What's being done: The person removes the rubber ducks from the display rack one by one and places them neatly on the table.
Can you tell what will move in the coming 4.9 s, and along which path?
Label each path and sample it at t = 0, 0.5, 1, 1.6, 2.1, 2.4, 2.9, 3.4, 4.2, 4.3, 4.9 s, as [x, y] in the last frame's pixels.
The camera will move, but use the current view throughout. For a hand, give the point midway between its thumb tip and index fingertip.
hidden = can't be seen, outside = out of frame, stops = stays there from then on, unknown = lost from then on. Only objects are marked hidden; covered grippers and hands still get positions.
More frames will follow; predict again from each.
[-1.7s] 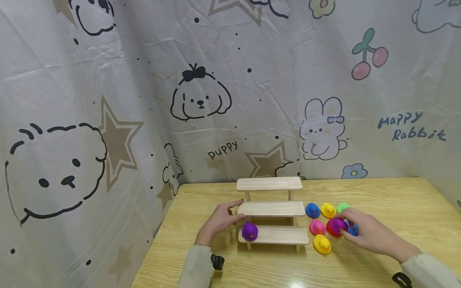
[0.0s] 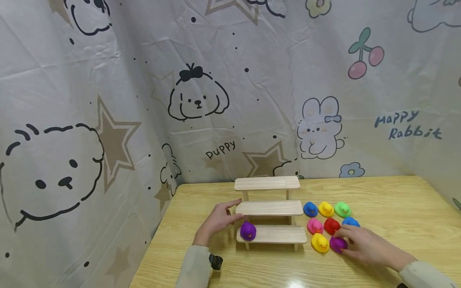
violet-purple rubber duck: [248, 231] [248, 231] [248, 231] [248, 231] [248, 231] [248, 231] [248, 231] [248, 232] [249, 232] [250, 232] [266, 229]
right hand: [332, 244] [332, 244] [331, 237] [303, 232] [281, 228] [267, 228] [253, 229] [247, 231] [248, 230] [249, 230] [266, 230]

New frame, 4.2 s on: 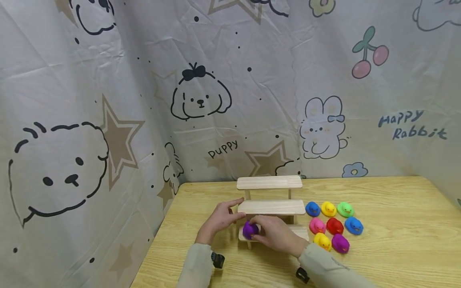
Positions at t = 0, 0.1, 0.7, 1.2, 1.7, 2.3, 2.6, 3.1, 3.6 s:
violet-purple rubber duck: [251, 231] [252, 231] [268, 229] [287, 225] [311, 226] [336, 226] [348, 229] [361, 243] [363, 249]
right hand: [250, 229] [252, 229] [268, 229] [286, 224] [309, 225] [334, 225] [345, 227] [357, 241] [358, 247]

